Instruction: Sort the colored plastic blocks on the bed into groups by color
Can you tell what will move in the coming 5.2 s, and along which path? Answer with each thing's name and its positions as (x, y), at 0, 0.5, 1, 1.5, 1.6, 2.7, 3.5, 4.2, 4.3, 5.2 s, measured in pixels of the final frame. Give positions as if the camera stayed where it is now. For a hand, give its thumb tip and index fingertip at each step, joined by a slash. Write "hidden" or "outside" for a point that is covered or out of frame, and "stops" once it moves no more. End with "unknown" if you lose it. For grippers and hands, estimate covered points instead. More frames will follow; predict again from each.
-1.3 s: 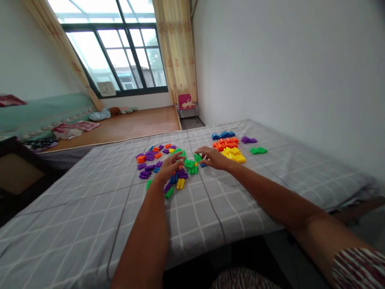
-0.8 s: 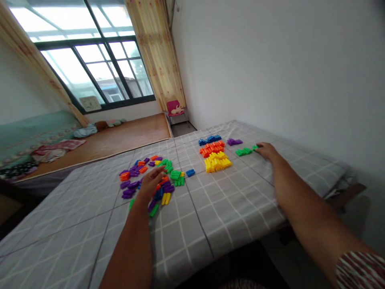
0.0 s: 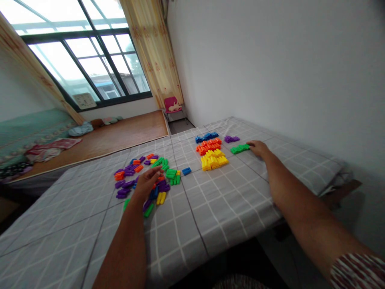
green plastic block: hidden (164, 170) (164, 170) (165, 170) (166, 168) (240, 155) (238, 159) stops
green plastic block: (171, 173) (171, 173) (171, 173) (171, 173) (171, 173) (171, 173) (171, 173) (171, 176) (168, 176) (238, 152)
left hand: (163, 173)/(163, 169) (142, 170)/(143, 164) (139, 174)/(140, 168) (140, 174)/(141, 167) (140, 174)/(141, 167) (150, 173)/(153, 168) stops
right hand: (251, 147)/(246, 144) (255, 142)/(252, 138) (180, 167)/(174, 165) (170, 168)/(163, 169) (170, 167)/(164, 167) (242, 154)/(246, 155) (230, 141)/(234, 146) (172, 177)/(173, 173) (172, 178)/(173, 172) (239, 153)/(241, 152)

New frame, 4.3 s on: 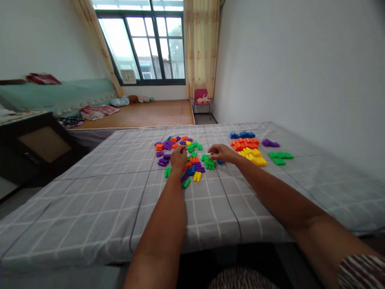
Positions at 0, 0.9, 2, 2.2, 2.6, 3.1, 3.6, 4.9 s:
green plastic block: (206, 157) (279, 156) stops
purple plastic block: hidden hidden hidden (166, 158) (166, 158) (174, 150) (189, 143) (276, 140)
left hand: (184, 150)/(187, 147) (186, 152)/(188, 148) (154, 150)/(155, 144) (151, 157)/(149, 151) (158, 156)/(154, 152) (174, 144)/(174, 144) (185, 145)/(182, 146) (183, 147)/(181, 147)
right hand: (209, 160)/(209, 155) (279, 157)/(281, 157) (202, 156)/(199, 156) (187, 155)/(185, 155) (175, 150)/(171, 150) (177, 146)/(173, 146) (188, 150)/(186, 143) (278, 142)/(272, 139)

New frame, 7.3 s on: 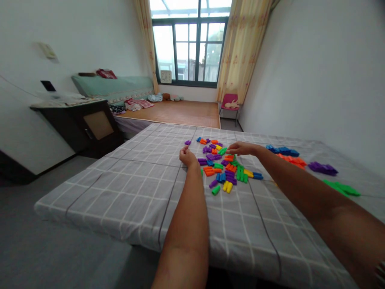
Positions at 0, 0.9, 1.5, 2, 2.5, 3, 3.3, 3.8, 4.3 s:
purple plastic block: hidden (221, 146) (295, 144) (341, 159) (332, 161) (328, 163) (329, 164) stops
left hand: (187, 152)/(188, 146) (219, 144)/(218, 141) (238, 154)/(232, 152) (242, 157)/(234, 156) stops
right hand: (227, 154)/(227, 155) (220, 153)/(216, 143) (296, 150)/(291, 143) (341, 163)/(335, 155) (334, 164)/(325, 157) (330, 168)/(322, 157) (331, 169)/(322, 158) (334, 171)/(328, 158) (327, 171)/(327, 163)

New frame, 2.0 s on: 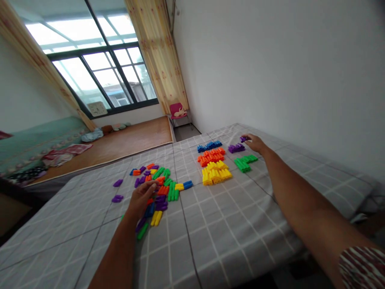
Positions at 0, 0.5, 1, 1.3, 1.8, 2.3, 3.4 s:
left hand: (158, 186)/(158, 184) (161, 186)/(162, 185) (160, 186)/(162, 185) (161, 186)/(161, 185) (159, 186)/(160, 185) (160, 186)/(161, 185) (122, 191)/(125, 190)
right hand: (245, 142)/(241, 137) (243, 145)/(237, 141) (243, 148)/(237, 141) (243, 149)/(236, 142) (246, 149)/(240, 140) (244, 150)/(242, 144) (208, 154)/(201, 151)

